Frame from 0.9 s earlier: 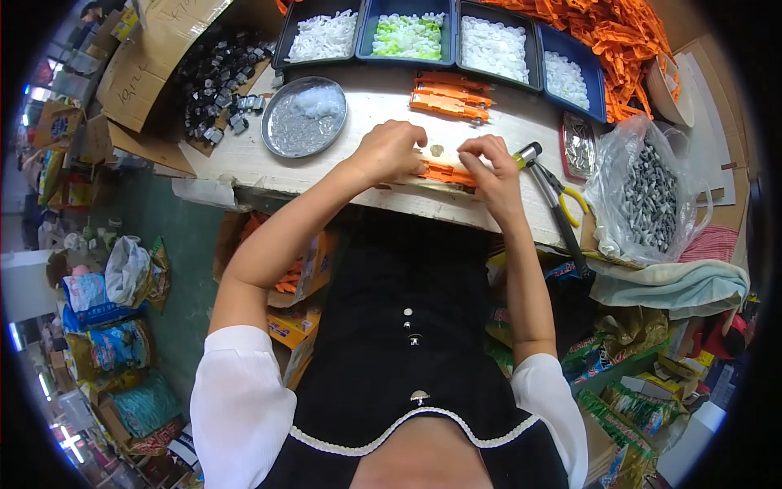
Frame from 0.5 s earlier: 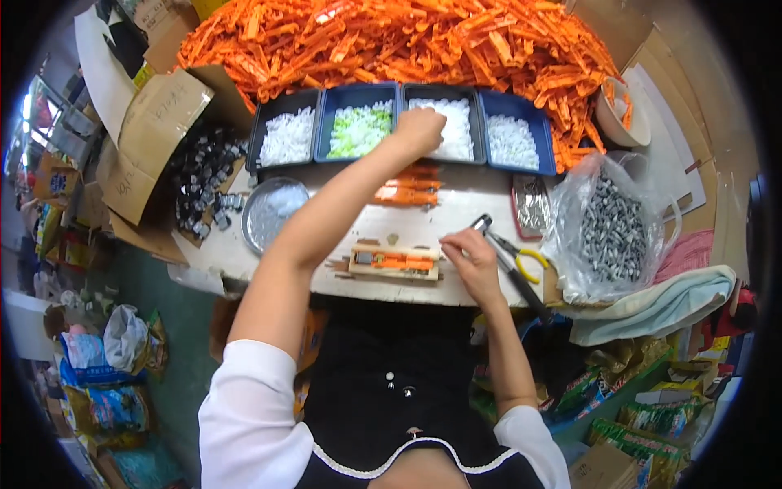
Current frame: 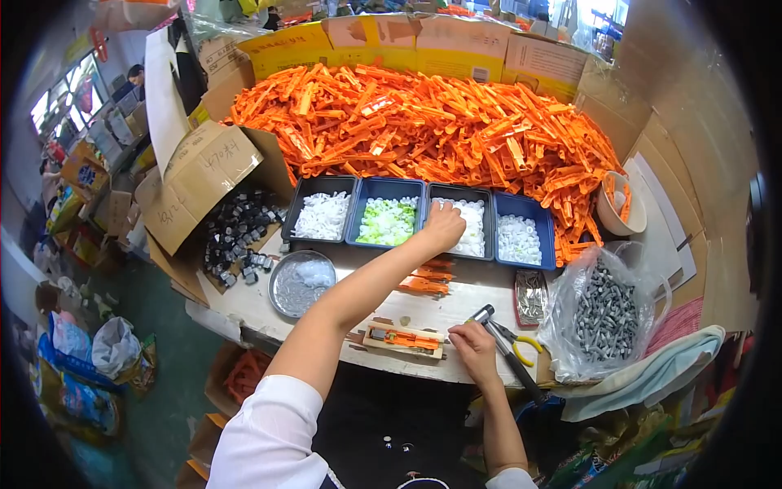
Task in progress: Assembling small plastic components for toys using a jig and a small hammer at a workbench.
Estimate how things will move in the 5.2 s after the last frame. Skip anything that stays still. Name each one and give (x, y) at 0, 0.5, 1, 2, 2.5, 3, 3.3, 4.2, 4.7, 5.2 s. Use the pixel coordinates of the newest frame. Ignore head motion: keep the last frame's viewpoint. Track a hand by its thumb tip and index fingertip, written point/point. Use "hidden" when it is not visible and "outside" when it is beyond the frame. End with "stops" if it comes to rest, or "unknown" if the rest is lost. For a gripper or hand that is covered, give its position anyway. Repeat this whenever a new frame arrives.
small white plastic piece: hidden (459, 268) (421, 340) (394, 349) (396, 345) (404, 334) (400, 336) hidden hidden hidden
left hand: (453, 230)/(452, 231) (460, 274)/(456, 284) (420, 346)/(422, 337) (392, 362)/(393, 358) (390, 345)/(392, 342) (396, 336)/(398, 327) (396, 345)/(399, 329) (398, 341)/(398, 330) (511, 248)/(510, 246) (513, 246)/(517, 247)
right hand: (453, 337)/(452, 333) (472, 319)/(471, 313) (425, 341)/(427, 337) (397, 350)/(398, 349) (406, 348)/(404, 341) (415, 340)/(415, 337) (410, 344)/(408, 339) (444, 331)/(443, 325) (530, 304)/(533, 301) (528, 303)/(526, 298)

